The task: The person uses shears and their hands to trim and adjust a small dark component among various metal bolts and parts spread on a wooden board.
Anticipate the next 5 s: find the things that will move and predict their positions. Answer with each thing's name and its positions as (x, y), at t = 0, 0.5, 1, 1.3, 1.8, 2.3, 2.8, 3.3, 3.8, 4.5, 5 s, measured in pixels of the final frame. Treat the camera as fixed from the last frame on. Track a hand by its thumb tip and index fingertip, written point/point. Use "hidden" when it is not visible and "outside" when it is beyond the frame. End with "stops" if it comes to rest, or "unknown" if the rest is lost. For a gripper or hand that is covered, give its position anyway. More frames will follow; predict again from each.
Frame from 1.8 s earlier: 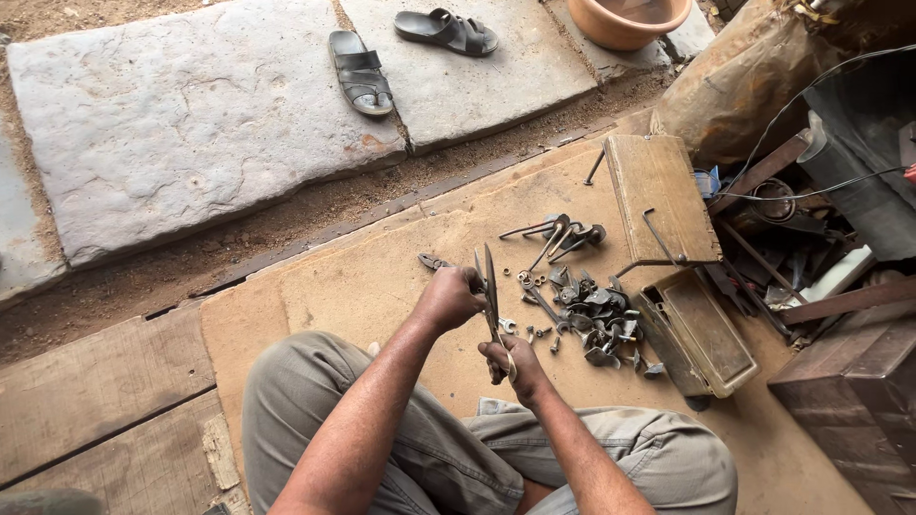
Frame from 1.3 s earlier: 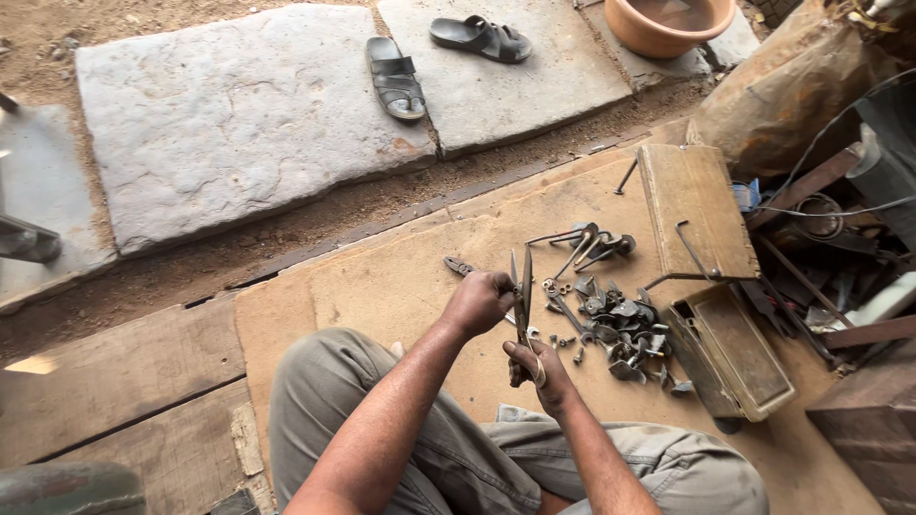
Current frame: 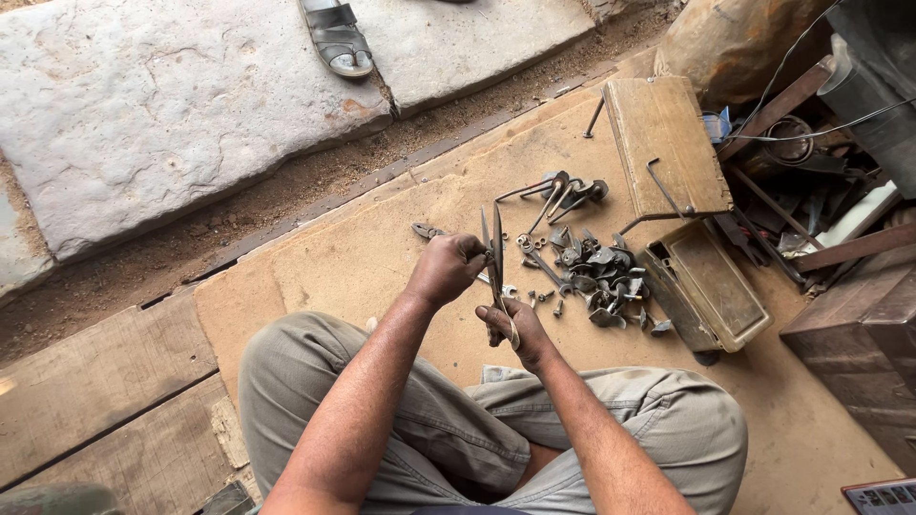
metal shears: (498, 280) (496, 283) (490, 283) (489, 283) (482, 287) (478, 284) (480, 287) (470, 288) (469, 287) (468, 325) (473, 301)
small dark component: (488, 255) (483, 254) (478, 253) (478, 253) (469, 254) (462, 250) (465, 258) (457, 256) (451, 255) hidden hidden
left hand: (485, 257)/(483, 260) (489, 269)/(484, 265) (475, 261)/(478, 260) (478, 261)/(475, 265) (469, 274)/(473, 266) (470, 269)/(461, 266) (470, 282)/(464, 273) (461, 275)/(456, 273) (456, 269)/(456, 268) (509, 292)/(503, 287) (563, 281)/(571, 270)
right hand: (478, 310)/(489, 320) (480, 308)/(491, 322) (479, 316)/(487, 326) (474, 313)/(483, 325) (472, 317)/(481, 328) (465, 318)/(476, 329) (468, 315)/(476, 331) (468, 330)/(476, 336) (461, 324)/(474, 334) (463, 353)/(493, 353) (481, 332)/(492, 320)

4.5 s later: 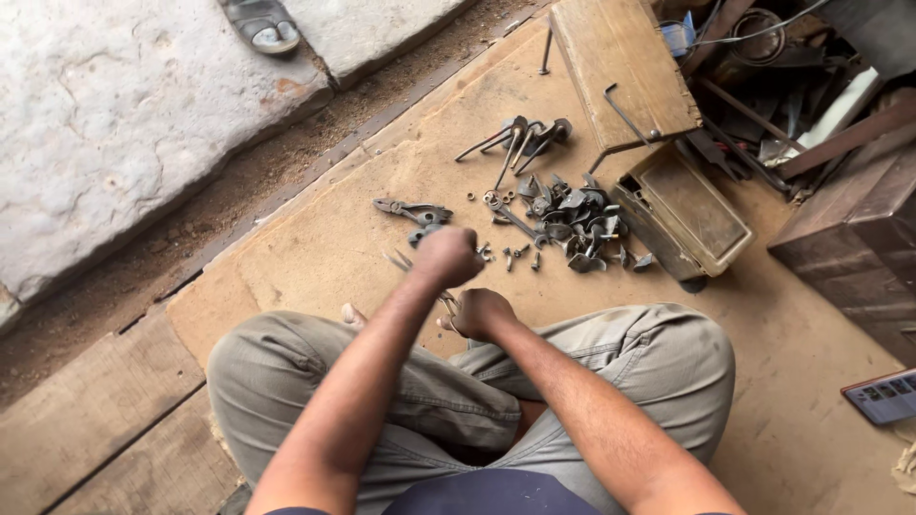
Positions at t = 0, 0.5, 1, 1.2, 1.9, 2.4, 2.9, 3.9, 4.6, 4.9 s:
metal shears: (442, 296) (446, 270) (444, 268) (439, 268) (447, 255) (440, 255) (446, 246) stops
small dark component: hidden hidden hidden (529, 208) (416, 214) (422, 208) (435, 212) (429, 218) stops
left hand: (474, 257)/(468, 253) (532, 236)/(539, 222) (544, 221)/(541, 218) (540, 211)/(535, 208) (406, 203)/(400, 198) (416, 204)/(417, 196) (426, 209)/(428, 213) (420, 213)/(424, 219) stops
right hand: (442, 324)/(472, 319) (459, 300)/(469, 286) (461, 302)/(470, 293) (460, 304)/(470, 297) (434, 284)/(451, 300) (432, 279)/(433, 295) (440, 270)/(446, 289) (433, 280)/(446, 293) stops

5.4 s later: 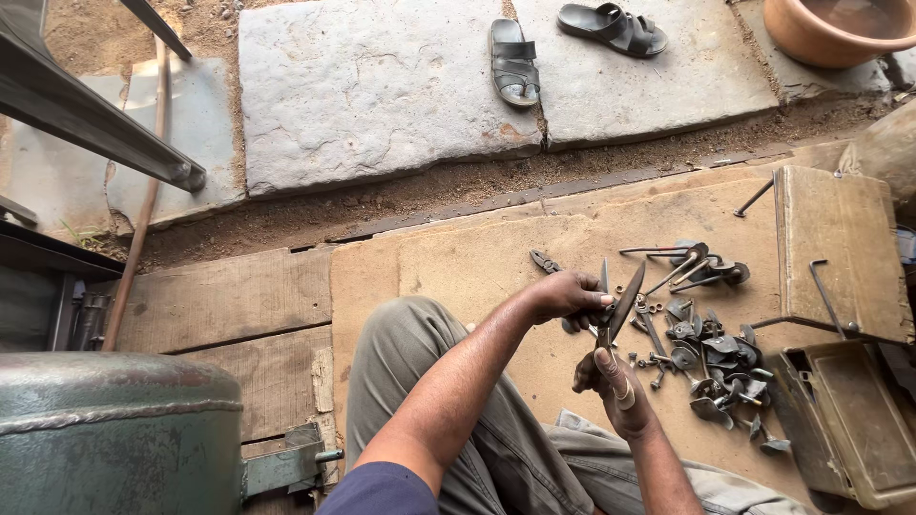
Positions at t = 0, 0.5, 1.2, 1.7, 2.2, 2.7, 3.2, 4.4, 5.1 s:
right hand: (603, 351)/(585, 370) (597, 361)/(595, 374) (601, 348)/(590, 365) (589, 363)/(592, 374) (588, 350)/(589, 364) (598, 356)/(591, 371) (587, 358)/(592, 371) (584, 365)/(589, 377) (594, 365)/(596, 378)

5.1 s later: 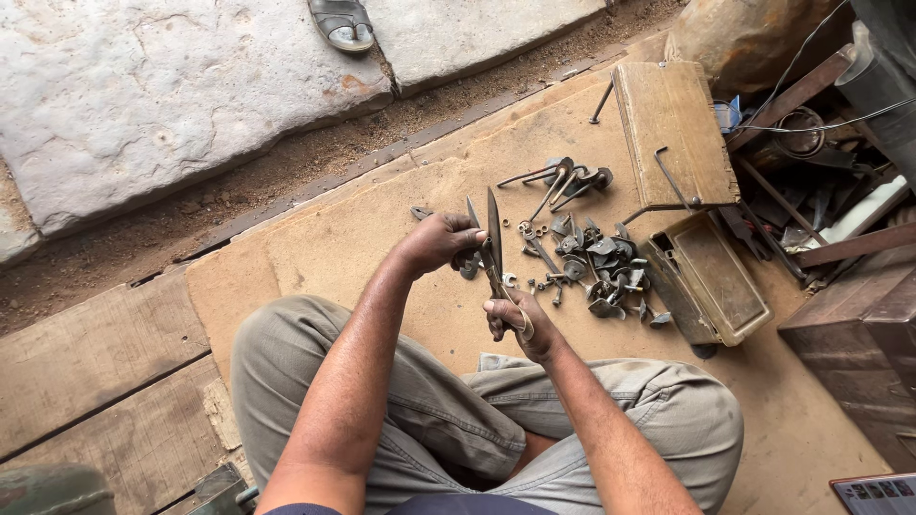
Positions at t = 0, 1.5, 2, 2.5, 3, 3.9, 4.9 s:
left hand: (485, 233)/(482, 242) (489, 263)/(480, 258) (475, 253)/(475, 251) (483, 246)/(479, 247) (473, 253)/(473, 254) (474, 243)/(473, 247) (466, 258)/(470, 257)
right hand: (487, 303)/(494, 313) (480, 295)/(481, 314) (478, 303)/(485, 312) (475, 298)/(486, 311) (476, 296)/(485, 310) (471, 295)/(482, 311) (469, 312)/(475, 319)

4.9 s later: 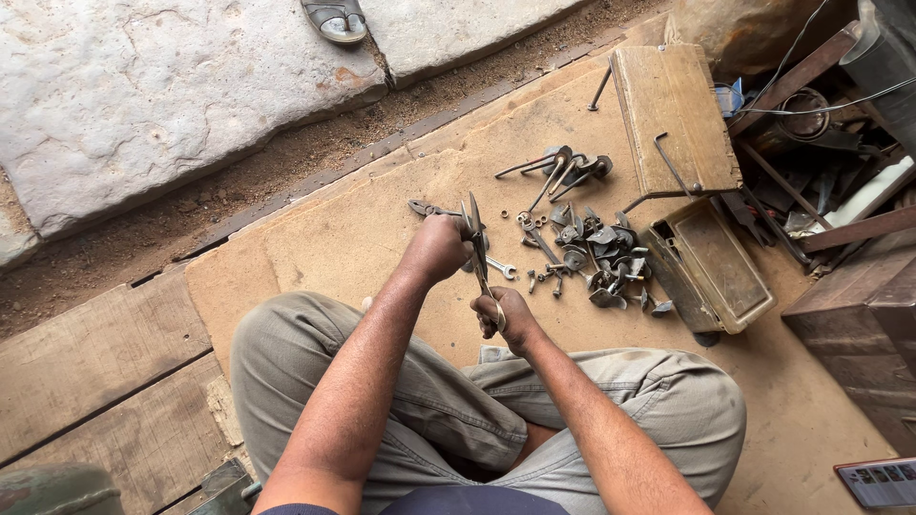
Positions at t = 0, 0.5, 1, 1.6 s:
metal shears: (481, 263) (484, 266) (468, 268) (582, 227)
small dark component: (468, 230) (475, 240) (439, 218) (509, 260)
left hand: (467, 249)/(471, 247) (475, 259)/(473, 253) (440, 231)/(438, 229) (510, 272)/(502, 271)
right hand: (471, 302)/(477, 309) (470, 291)/(478, 306) (461, 307)/(475, 316) (557, 254)/(564, 268)

